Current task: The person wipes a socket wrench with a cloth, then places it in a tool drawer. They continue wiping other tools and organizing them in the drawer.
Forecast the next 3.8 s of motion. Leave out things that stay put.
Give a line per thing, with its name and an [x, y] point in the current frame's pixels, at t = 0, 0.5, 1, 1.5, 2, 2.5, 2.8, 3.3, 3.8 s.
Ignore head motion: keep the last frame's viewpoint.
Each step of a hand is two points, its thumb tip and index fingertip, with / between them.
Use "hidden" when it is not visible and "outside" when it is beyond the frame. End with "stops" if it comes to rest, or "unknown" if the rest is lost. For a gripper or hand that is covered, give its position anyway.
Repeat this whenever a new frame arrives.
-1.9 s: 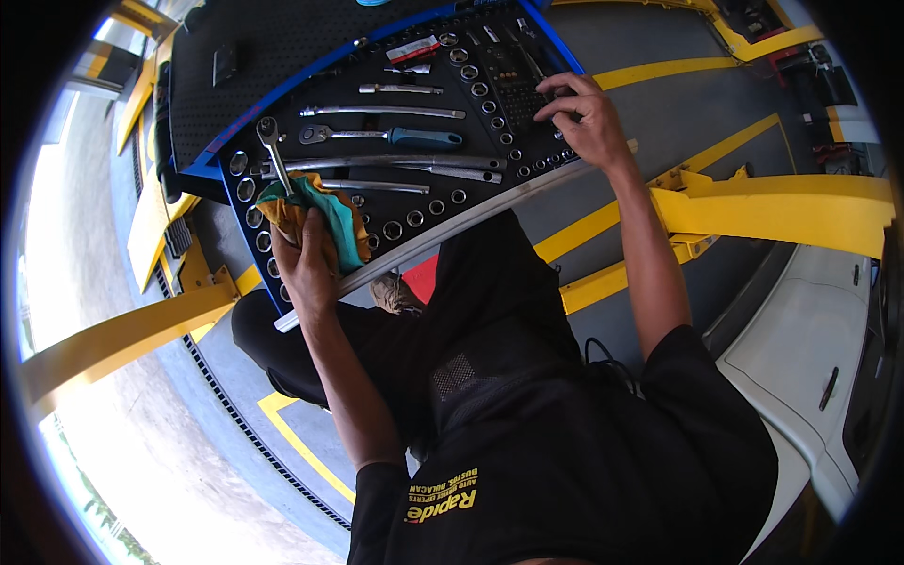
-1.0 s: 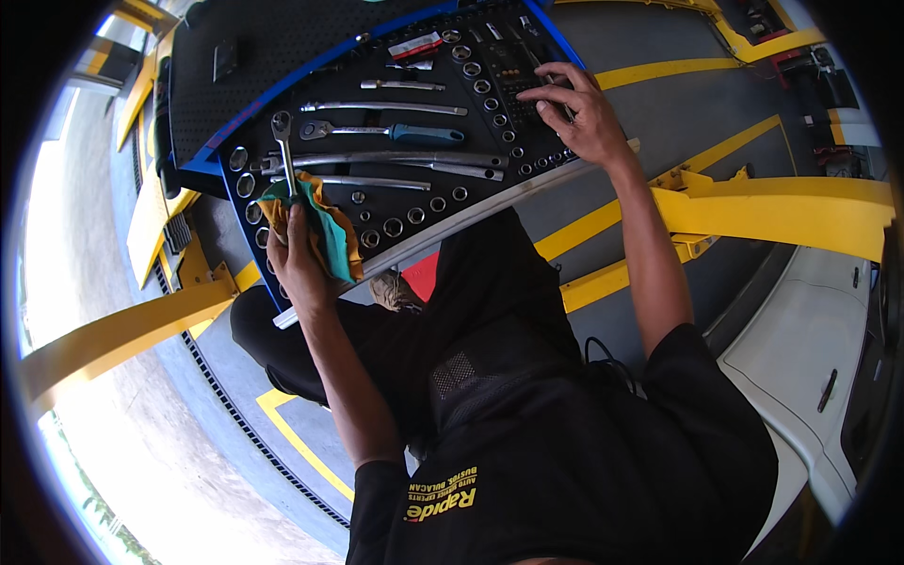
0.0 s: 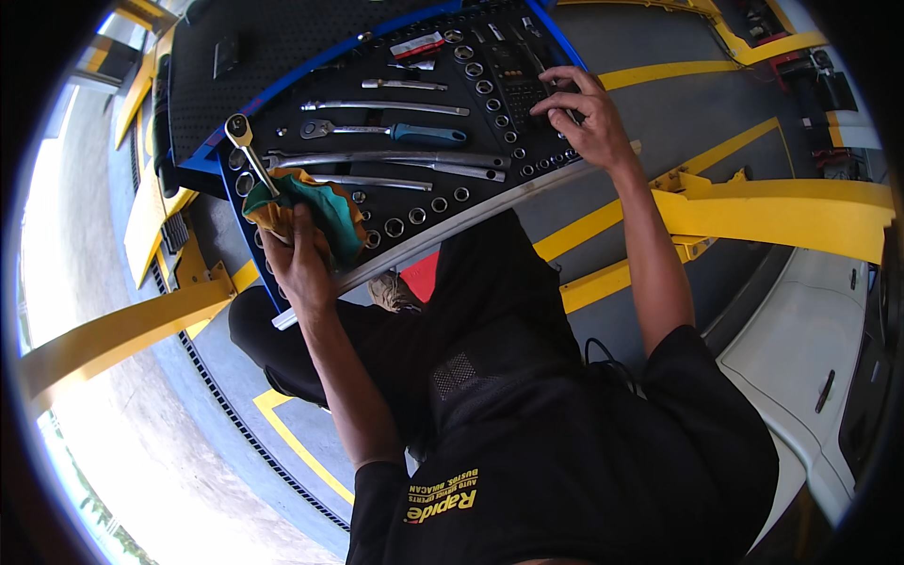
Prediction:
chrome ratchet wrench with dark handle: [267, 179] [272, 178] [283, 177] [283, 177] [282, 181] [288, 178] stops
left hand: [296, 205]/[292, 197] [263, 216]/[286, 200] [279, 207]/[298, 203] [284, 208]/[298, 200] [280, 211]/[291, 203] [309, 234]/[297, 217] [310, 235]/[299, 216] [307, 229]/[296, 214] [295, 213]/[301, 203]
right hand: [549, 113]/[538, 110] [566, 104]/[557, 103] [560, 104]/[552, 101] [558, 107]/[550, 105] [561, 102]/[554, 99] [558, 99]/[551, 97] [550, 102]/[541, 98] [543, 122]/[530, 118] [537, 104]/[528, 79]

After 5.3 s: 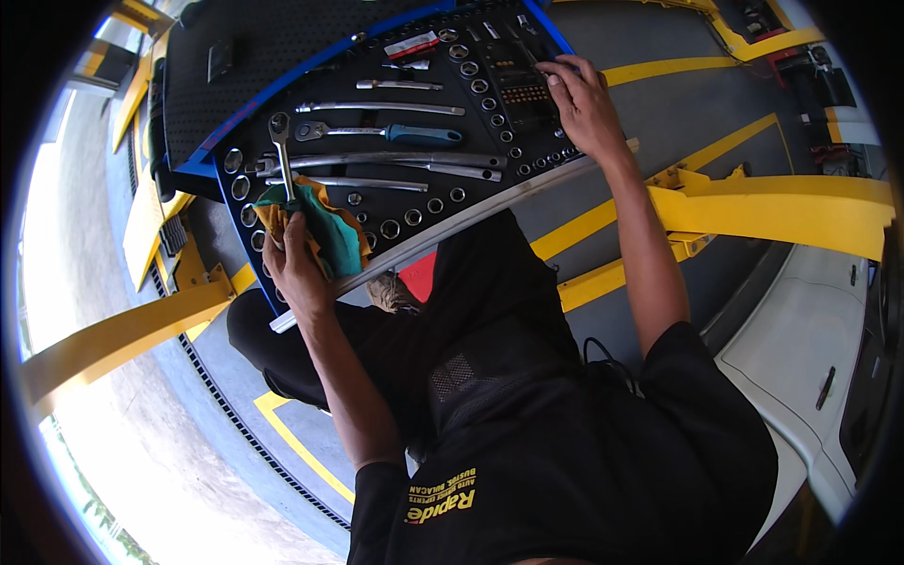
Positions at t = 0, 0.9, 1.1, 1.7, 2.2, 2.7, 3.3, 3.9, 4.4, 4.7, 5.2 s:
left hand: [299, 224]/[296, 207] [306, 231]/[293, 209] [307, 232]/[293, 209] [302, 227]/[297, 209] [254, 224]/[275, 198] [297, 230]/[285, 208] [270, 221]/[284, 205] [285, 222]/[282, 206] [296, 229]/[278, 208] stops
right hand: [551, 80]/[545, 66] [540, 85]/[528, 70] [543, 83]/[531, 67] [542, 117]/[525, 115] [546, 96]/[537, 90] [543, 99]/[535, 91] [553, 85]/[547, 75] [556, 118]/[536, 120] [556, 115]/[537, 116] [558, 98]/[544, 90] [524, 101]/[532, 63]

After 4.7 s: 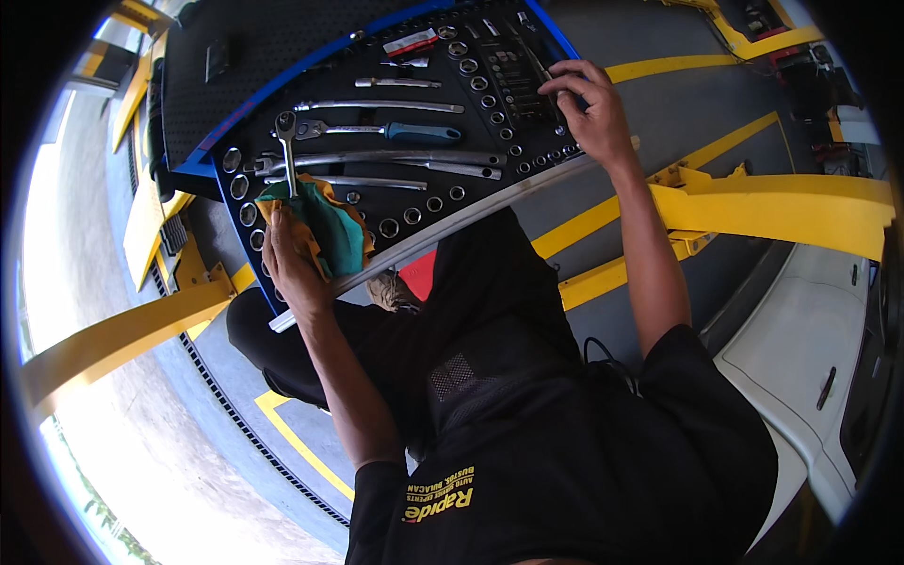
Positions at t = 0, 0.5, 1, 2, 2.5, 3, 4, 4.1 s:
right hand: [558, 95]/[544, 88] [524, 99]/[532, 61] [518, 107]/[529, 60] [516, 109]/[528, 65] [534, 107]/[535, 61] [531, 106]/[532, 59] [555, 95]/[555, 57] [557, 95]/[556, 56]

